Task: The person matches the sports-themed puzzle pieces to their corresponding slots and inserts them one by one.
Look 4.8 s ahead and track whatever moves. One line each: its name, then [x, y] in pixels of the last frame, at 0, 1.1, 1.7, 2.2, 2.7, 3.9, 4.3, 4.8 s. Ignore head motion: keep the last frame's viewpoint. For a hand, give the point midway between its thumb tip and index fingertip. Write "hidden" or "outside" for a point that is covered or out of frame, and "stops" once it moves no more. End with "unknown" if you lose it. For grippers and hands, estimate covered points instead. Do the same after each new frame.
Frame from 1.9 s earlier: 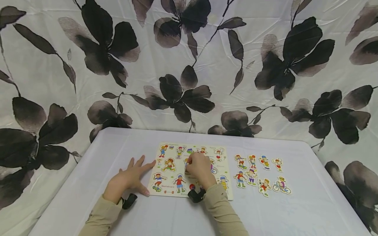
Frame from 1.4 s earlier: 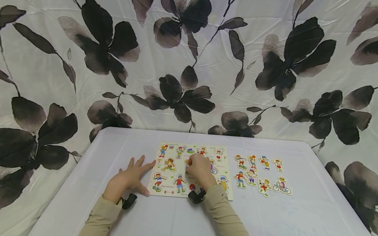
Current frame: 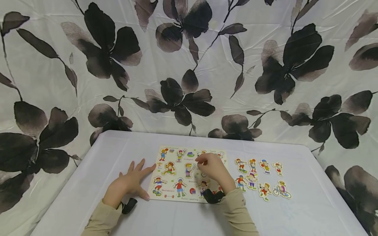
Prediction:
roller skater puzzle piece: [241, 183] [241, 183] [241, 183] [239, 181] [239, 181] [226, 174] [215, 171] [203, 173]
right hand: [192, 162] [228, 162] [235, 173] [233, 179] [234, 180] [221, 171] [208, 169] [198, 169]

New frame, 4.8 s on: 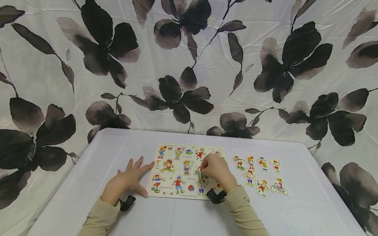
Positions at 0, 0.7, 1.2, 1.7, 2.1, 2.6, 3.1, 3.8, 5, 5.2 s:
roller skater puzzle piece: [203, 173] [190, 178] [181, 183] [178, 186] [178, 186] [178, 186] [178, 186] [177, 182] stops
right hand: [197, 170] [185, 174] [177, 180] [173, 183] [174, 184] [174, 185] [174, 185] [177, 180] [203, 170] [209, 170]

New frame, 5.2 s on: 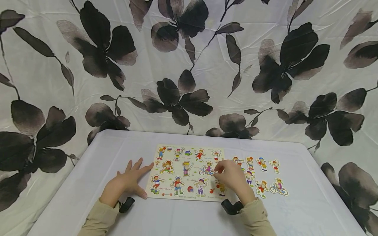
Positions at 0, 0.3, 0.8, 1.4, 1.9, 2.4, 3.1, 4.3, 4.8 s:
purple-capped ball player puzzle piece: [249, 178] [249, 178] [249, 178] [249, 178] [249, 178] [249, 179] [244, 177] [224, 174] [214, 175]
right hand: [209, 173] [217, 171] [233, 168] [241, 173] [241, 176] [241, 176] [237, 175] [217, 172] [207, 172]

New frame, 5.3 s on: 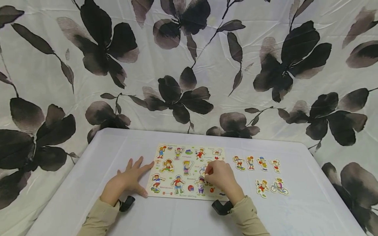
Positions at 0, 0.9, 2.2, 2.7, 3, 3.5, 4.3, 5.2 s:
purple-capped ball player puzzle piece: [207, 177] [201, 185] stops
right hand: [201, 175] [194, 183] [194, 184] [194, 184] [194, 183] [199, 183] [216, 179] [241, 175]

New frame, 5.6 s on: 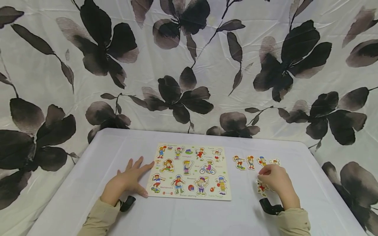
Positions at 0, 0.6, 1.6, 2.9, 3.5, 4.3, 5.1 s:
soccer player puzzle piece: [262, 187] [262, 187] [261, 187] [253, 176] [243, 168] [220, 157] [203, 157]
right hand: [253, 175] [256, 182] [257, 184] [249, 175] [238, 168] [216, 157] [199, 154]

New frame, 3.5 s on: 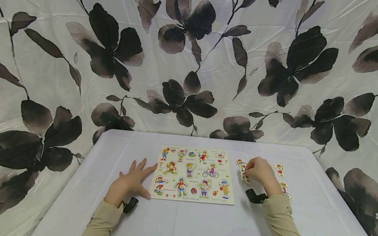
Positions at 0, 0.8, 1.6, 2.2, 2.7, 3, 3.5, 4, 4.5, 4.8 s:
soccer player puzzle piece: [246, 172] [223, 161] [206, 160] [203, 158] stops
right hand: [241, 172] [219, 161] [202, 157] [197, 156] stops

